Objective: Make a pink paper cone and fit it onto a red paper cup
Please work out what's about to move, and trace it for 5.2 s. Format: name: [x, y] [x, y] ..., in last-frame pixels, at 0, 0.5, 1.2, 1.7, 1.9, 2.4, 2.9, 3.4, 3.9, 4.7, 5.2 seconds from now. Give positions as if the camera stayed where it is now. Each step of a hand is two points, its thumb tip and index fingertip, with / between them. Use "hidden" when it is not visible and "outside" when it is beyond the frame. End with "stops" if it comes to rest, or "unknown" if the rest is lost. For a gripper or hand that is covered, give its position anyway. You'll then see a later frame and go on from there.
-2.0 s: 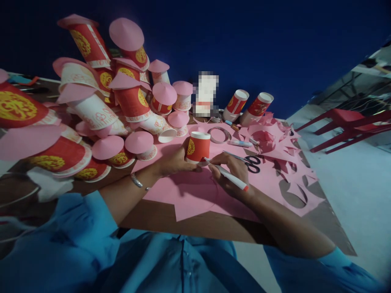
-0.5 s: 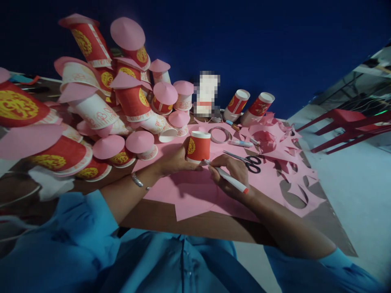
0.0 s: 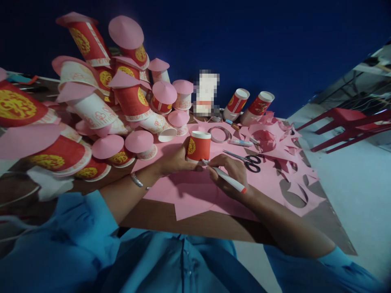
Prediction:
right hand: [207, 168]/[208, 168] [207, 167]/[209, 166] [207, 166]/[210, 165] [209, 164]/[211, 164] [209, 163]/[211, 165] [209, 164]/[212, 167] [210, 163]/[212, 166] [211, 163]/[212, 167] [209, 164]/[211, 168] [211, 168]/[215, 160] [208, 173]/[209, 171]

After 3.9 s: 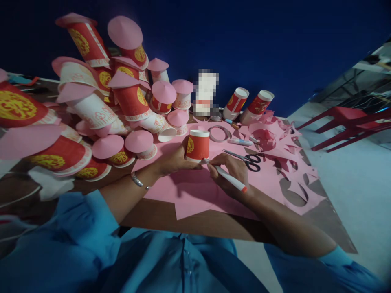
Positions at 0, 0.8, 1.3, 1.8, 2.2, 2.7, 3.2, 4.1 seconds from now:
right hand: [209, 164]/[210, 167] [211, 167]/[214, 159] [208, 172]/[209, 170] [206, 171]/[207, 170] [210, 165]/[211, 167] [209, 166]/[210, 169] [208, 169]/[209, 172] [206, 169]/[208, 170]

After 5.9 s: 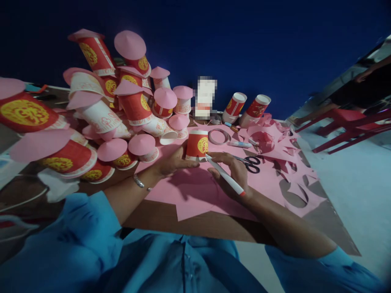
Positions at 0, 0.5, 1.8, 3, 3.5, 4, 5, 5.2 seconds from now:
right hand: [208, 168]/[211, 161] [207, 172]/[211, 170] [207, 171]/[209, 171] stops

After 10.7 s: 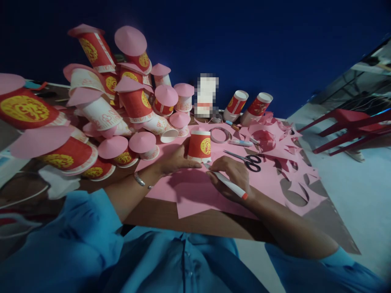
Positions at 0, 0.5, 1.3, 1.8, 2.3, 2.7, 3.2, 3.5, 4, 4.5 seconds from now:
white marker with red end: [227, 182] [228, 180] [229, 182] [227, 181] [225, 180] [225, 180] [233, 174] [230, 173] [228, 184] [228, 182]
right hand: [209, 171]/[210, 173] [210, 168]/[210, 170] [210, 170]/[210, 174] [210, 169]/[210, 173] [209, 169]/[209, 172] [209, 171]/[209, 174] [215, 163]/[218, 159] [212, 163]/[215, 159] [210, 172]/[212, 173] [211, 169]/[211, 171]

